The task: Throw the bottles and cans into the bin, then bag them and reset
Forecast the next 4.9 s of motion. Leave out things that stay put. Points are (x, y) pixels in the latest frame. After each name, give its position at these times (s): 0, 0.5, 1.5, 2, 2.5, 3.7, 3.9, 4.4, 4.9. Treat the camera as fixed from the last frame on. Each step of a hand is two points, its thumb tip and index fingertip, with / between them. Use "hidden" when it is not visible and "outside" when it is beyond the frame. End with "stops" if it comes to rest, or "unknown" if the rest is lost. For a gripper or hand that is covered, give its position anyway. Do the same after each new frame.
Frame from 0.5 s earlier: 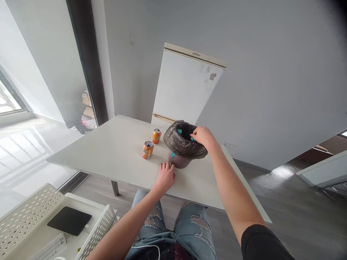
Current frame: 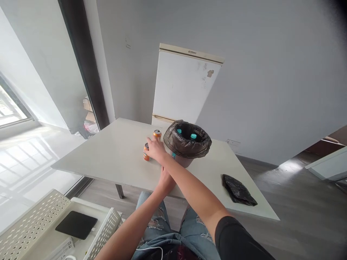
orange drink can: (147, 152) (180, 118) hidden hidden hidden hidden hidden hidden hidden
orange drink can: (157, 136) (157, 136) (157, 136) (153, 136) (178, 127) (185, 135) stops
black trash bag holding bottles and cans: (188, 140) (188, 140) (188, 140) (188, 140) (188, 140) (188, 140) (199, 137) (187, 138) (194, 132)
right hand: (144, 151)/(145, 143) (180, 120)/(184, 109) (148, 140)/(145, 135) (153, 140)/(153, 134) (177, 134)/(186, 122) (213, 146)/(210, 152) (222, 150)/(217, 150) (208, 145)/(209, 135) (225, 121)/(222, 121)

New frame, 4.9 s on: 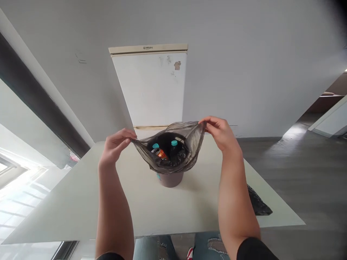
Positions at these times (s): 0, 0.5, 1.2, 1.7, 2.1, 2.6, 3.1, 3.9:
left hand: (131, 140)/(133, 141) (113, 151)/(141, 133) (143, 148)/(141, 149) (149, 124)/(148, 133) (147, 126)/(150, 131) (169, 135)/(169, 131) (170, 137)/(172, 136) (169, 139)/(161, 149)
right hand: (204, 126)/(200, 126) (209, 124)/(208, 126) (194, 129)/(191, 128) (186, 122)/(188, 126) (190, 128)/(187, 130) (172, 131)/(175, 129) (172, 144)/(172, 138) (173, 138)/(174, 136)

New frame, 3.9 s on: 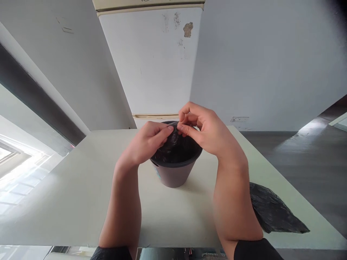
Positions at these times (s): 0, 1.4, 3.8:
black trash bag holding bottles and cans: (175, 144) (168, 139) (253, 182)
left hand: (173, 128)/(160, 142) (155, 119)/(157, 117) (165, 126)/(164, 124)
right hand: (179, 127)/(181, 124) (180, 139)/(179, 129) (287, 177)/(288, 175)

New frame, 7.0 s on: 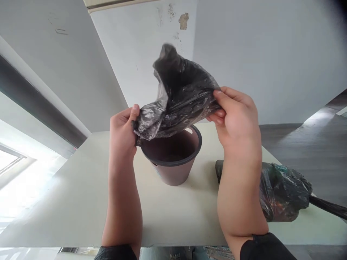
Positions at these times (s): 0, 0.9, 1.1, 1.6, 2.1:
spare black trash bag: (176, 97) (179, 115) (172, 122) (169, 110) (190, 96)
right hand: (215, 87)/(217, 103) (225, 93)/(227, 90) (218, 98)/(228, 80) (203, 94)/(203, 103) unknown

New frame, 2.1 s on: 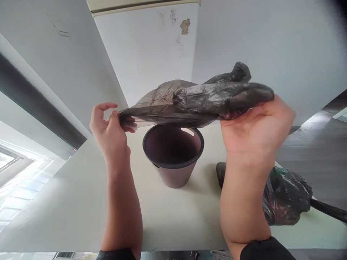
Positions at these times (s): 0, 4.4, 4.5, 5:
spare black trash bag: (192, 100) (171, 150) (168, 147) (164, 130)
left hand: (123, 109)/(121, 109) (135, 130)/(141, 134) (128, 130)/(133, 132) (134, 143)/(134, 140)

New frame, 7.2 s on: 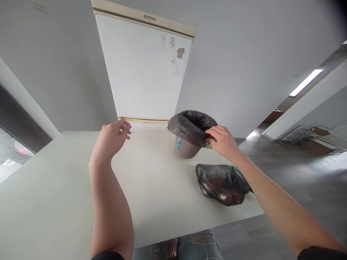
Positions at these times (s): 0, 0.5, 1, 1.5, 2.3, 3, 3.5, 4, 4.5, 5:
black trash bag holding bottles and cans: (222, 183) (222, 183) (222, 183) (218, 185) (154, 156) (156, 150) (156, 148) (157, 151) (161, 154) (161, 153)
spare black trash bag: (192, 127) (212, 132) (216, 136) stops
small mauve waste bin: (190, 139) (204, 144) stops
left hand: (127, 129)/(130, 132) (136, 135)/(138, 136) (147, 140)/(139, 147) (157, 149)/(143, 152) unknown
right hand: (206, 138)/(203, 137) (220, 142)/(219, 139) (247, 162)/(243, 153) (232, 188)/(230, 183) (168, 167)/(162, 161) (171, 162)/(169, 158) (173, 156)/(172, 159) (181, 155)/(180, 155) (185, 155)/(181, 154) (173, 165)/(171, 167)

